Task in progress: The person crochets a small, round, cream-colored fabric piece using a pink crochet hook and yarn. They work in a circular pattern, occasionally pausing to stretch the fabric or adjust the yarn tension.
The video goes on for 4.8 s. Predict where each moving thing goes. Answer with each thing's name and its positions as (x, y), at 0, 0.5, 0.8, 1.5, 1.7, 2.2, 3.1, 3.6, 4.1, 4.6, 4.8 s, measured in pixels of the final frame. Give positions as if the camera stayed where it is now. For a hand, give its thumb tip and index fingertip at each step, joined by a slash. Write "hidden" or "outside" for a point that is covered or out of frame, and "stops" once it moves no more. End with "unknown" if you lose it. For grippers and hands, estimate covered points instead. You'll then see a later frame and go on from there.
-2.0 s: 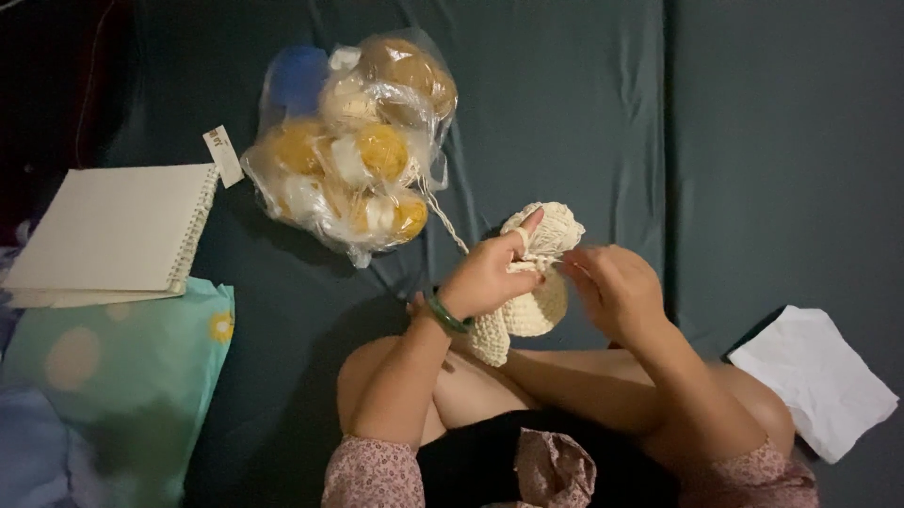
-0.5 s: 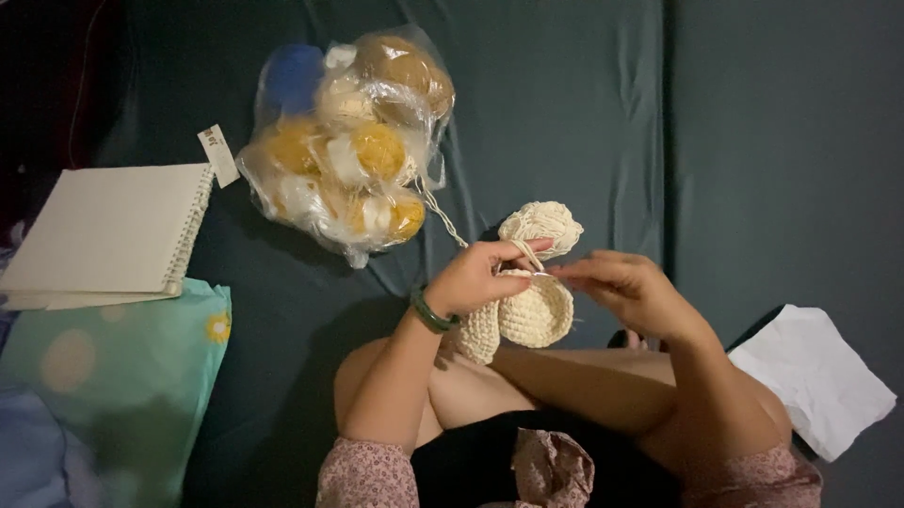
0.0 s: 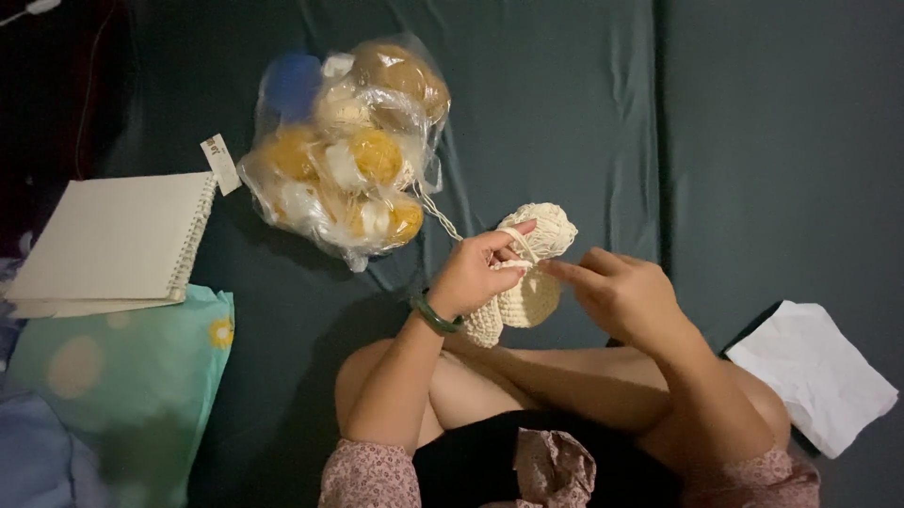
cream crocheted fabric piece: (514, 299) (519, 278) (524, 311) (518, 301) (517, 303) (522, 291) (522, 293) (519, 299) (513, 316) (512, 329) (511, 328)
pink crochet hook: (548, 265) (551, 265) (553, 265) (557, 265) hidden hidden hidden (565, 262) (564, 263) (585, 279) (582, 275)
left hand: (519, 275)/(530, 224) (530, 257)/(529, 255) (538, 262)/(532, 219) (530, 279)/(534, 265) (531, 278)/(531, 268) (542, 260)/(543, 247) (539, 270)/(535, 262) (532, 266)/(529, 227) (528, 294)/(530, 268) (537, 302)/(560, 280) (538, 295)/(563, 249)
right hand: (581, 276)/(549, 269) (565, 269)/(545, 255) (559, 261)/(549, 260) (568, 273)/(548, 256) (566, 281)/(533, 257) (554, 261)/(558, 243) (557, 273)/(554, 273) (561, 268)/(589, 259) (568, 259)/(564, 262) (597, 266)/(598, 279) (594, 266)/(593, 275)

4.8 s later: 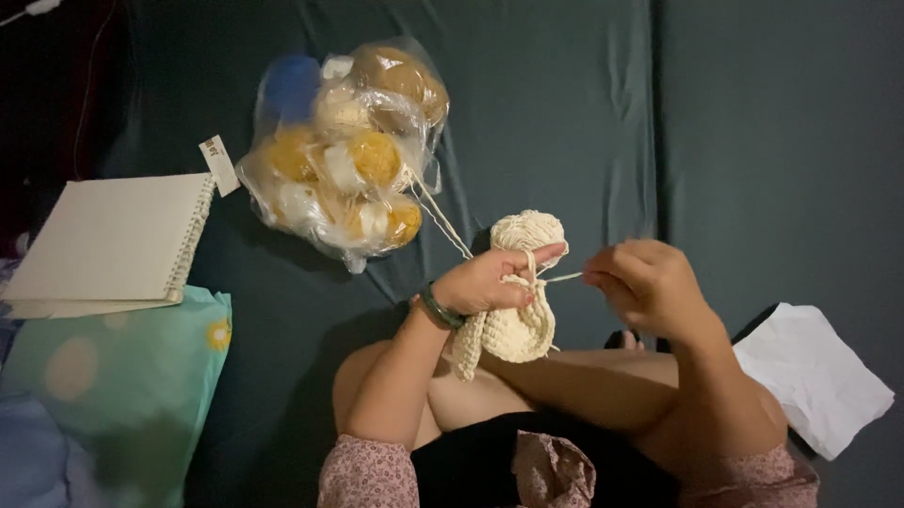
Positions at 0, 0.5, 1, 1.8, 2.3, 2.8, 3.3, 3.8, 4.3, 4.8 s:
cream crocheted fabric piece: (510, 327) (506, 319) (503, 327) (528, 322) (529, 309) (553, 358) (556, 424) (553, 470) (565, 458) (570, 414)
pink crochet hook: (581, 275) (569, 266) (576, 279) (565, 274) (561, 268) (576, 303) hidden hidden hidden hidden
left hand: (536, 295)/(562, 249) (528, 288)/(557, 220) (532, 295)/(562, 232) (546, 298)/(562, 237) (533, 281)/(551, 248) (536, 331)/(559, 286) (561, 405)/(567, 366) (554, 435)/(566, 413) (540, 428)/(541, 425) (564, 393)/(539, 337)
right hand: (592, 266)/(591, 275) (574, 263)/(579, 274) (585, 268)/(591, 281) (568, 282)/(550, 257) (576, 278)/(558, 264) (605, 315)/(581, 304) (598, 371)/(582, 360) (628, 435)/(585, 429) (605, 446)/(569, 422) (588, 390)/(577, 384)

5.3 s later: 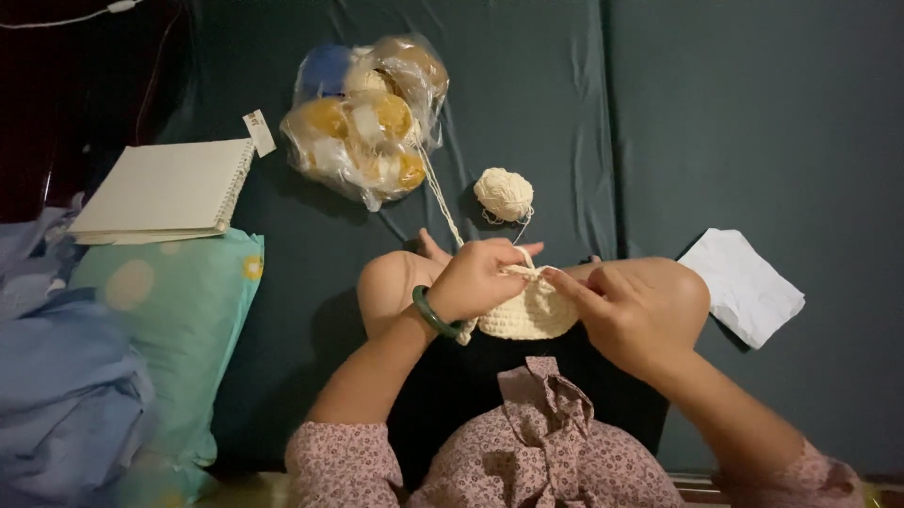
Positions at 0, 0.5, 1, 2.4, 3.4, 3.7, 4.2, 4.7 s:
cream crocheted fabric piece: (525, 308) (527, 308) (548, 274) (524, 302) (535, 318) (546, 324) (533, 334) (539, 302)
pink crochet hook: hidden (567, 275) (576, 252) (569, 262) (570, 278) (564, 281) hidden hidden
left hand: (523, 287)/(534, 272) (546, 296)/(555, 275) (555, 276)/(555, 221) (530, 275)/(532, 256) (543, 301)/(548, 293) (537, 310)/(542, 295) (531, 308)/(543, 282) (534, 276)/(538, 258)
right hand: (589, 285)/(555, 274) (570, 285)/(555, 254) (574, 273)/(567, 255) (581, 259)/(592, 257) (569, 288)/(551, 262) (587, 283)/(567, 273) (581, 301)/(563, 290) (574, 293)/(552, 271)

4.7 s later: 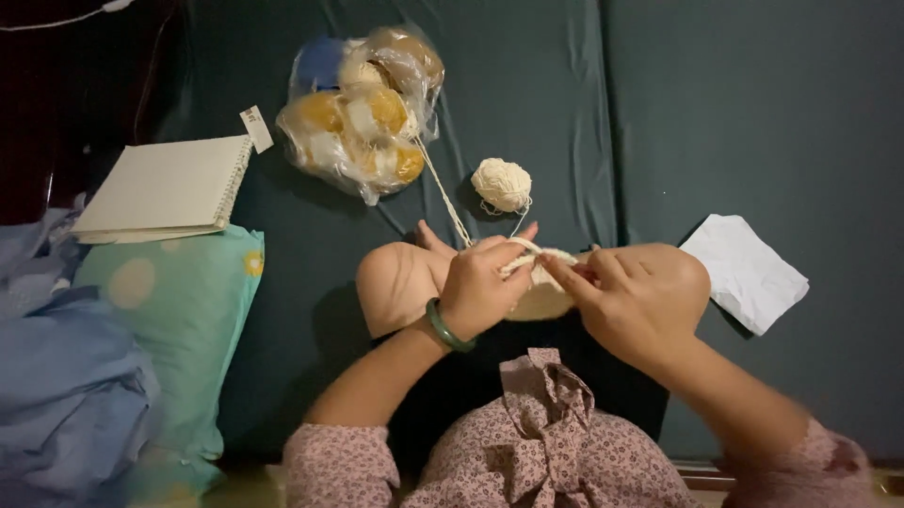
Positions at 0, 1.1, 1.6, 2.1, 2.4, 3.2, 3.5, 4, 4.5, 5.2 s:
cream crocheted fabric piece: (538, 292) (540, 303) (545, 293) (536, 291) (534, 303) (515, 346) (515, 335) (506, 337) (531, 331) (544, 324)
pink crochet hook: hidden (578, 274) (574, 265) (571, 256) (571, 261) (585, 301) (575, 287) (576, 293) (561, 286) (557, 283)
left hand: (533, 267)/(537, 248) (546, 284)/(561, 263) (544, 273)/(555, 258) (543, 275)/(537, 258) (534, 289)/(536, 275) (525, 321)/(558, 312) (524, 316)/(534, 306) (518, 314)/(525, 306) (533, 305)/(545, 295) (521, 301)/(544, 279)
right hand: (574, 282)/(551, 261) (577, 283)/(558, 259) (577, 279)/(554, 250) (570, 257)/(576, 246) (581, 266)/(584, 252) (597, 293)/(586, 298) (586, 293)/(580, 283) (591, 297)/(584, 290) (568, 292)/(555, 270) (580, 297)/(562, 281)

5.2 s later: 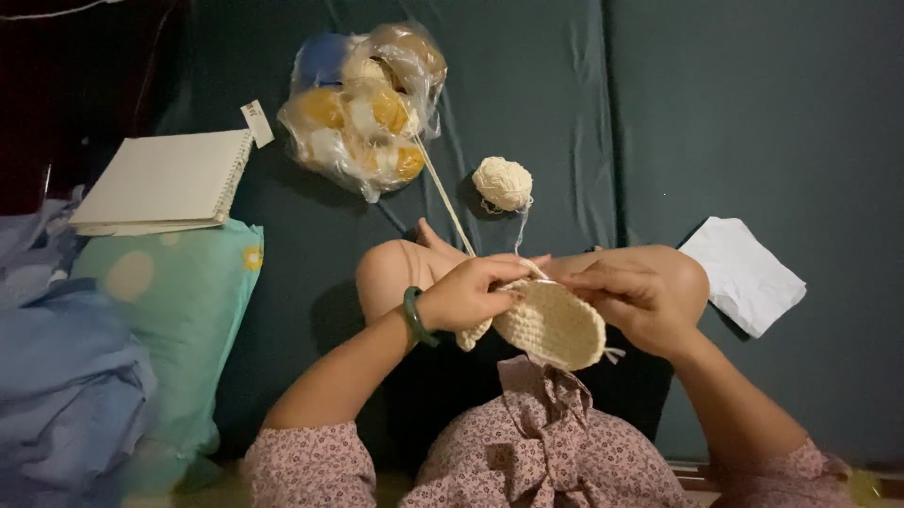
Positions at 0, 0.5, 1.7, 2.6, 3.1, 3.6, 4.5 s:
cream crocheted fabric piece: (544, 323) (535, 318) (547, 295) (547, 287) (538, 311) (519, 339) (549, 326)
pink crochet hook: (558, 282) hidden (585, 271) (590, 245) (578, 262) (589, 288) (607, 229)
left hand: (521, 299)/(545, 278) (537, 299)/(540, 273) (548, 282)/(554, 271) (558, 267)/(561, 248) (531, 285)/(550, 242) (526, 316)/(552, 296) (559, 281)/(560, 294)
right hand: (580, 296)/(563, 280) (586, 293)/(573, 289) (600, 271)/(577, 261) (588, 266)/(594, 245) (591, 275)/(583, 263) (610, 298)/(607, 296) (555, 258)/(558, 258)

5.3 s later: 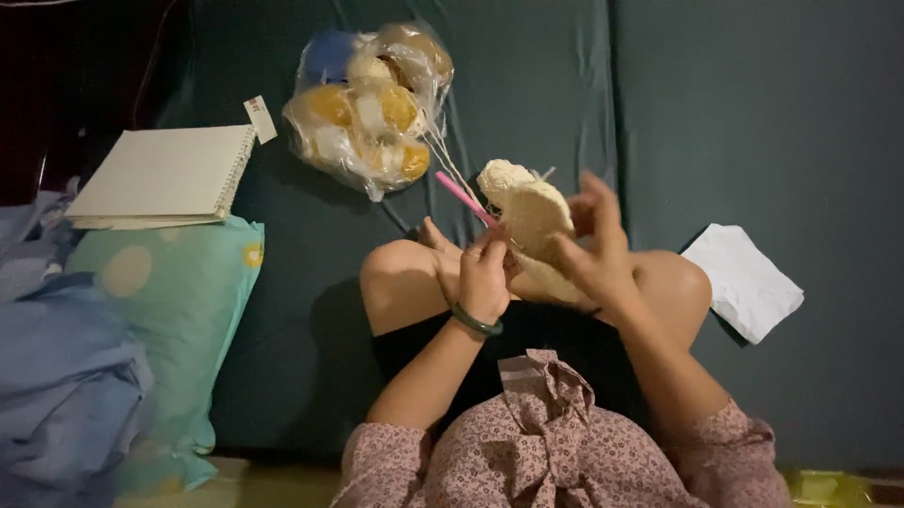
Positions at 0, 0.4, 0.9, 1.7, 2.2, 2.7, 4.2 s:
cream crocheted fabric piece: (540, 237) (518, 255) (522, 271) (526, 281) (532, 303) (560, 288) (471, 269)
pink crochet hook: (466, 199) (476, 195) (484, 211) (502, 211) (541, 262) (578, 250) (499, 232)
left hand: (512, 235)/(511, 246) (502, 232)/(517, 245) (492, 252)/(495, 257) (504, 255)/(501, 274) (541, 269)/(536, 268) (507, 330)/(546, 269) (411, 282)/(406, 232)
right hand: (551, 236)/(585, 175) (528, 272)/(545, 249) (555, 228)/(553, 217) (556, 260)/(560, 185) (543, 292)/(548, 279) (577, 280)/(591, 281) (492, 257)/(506, 245)

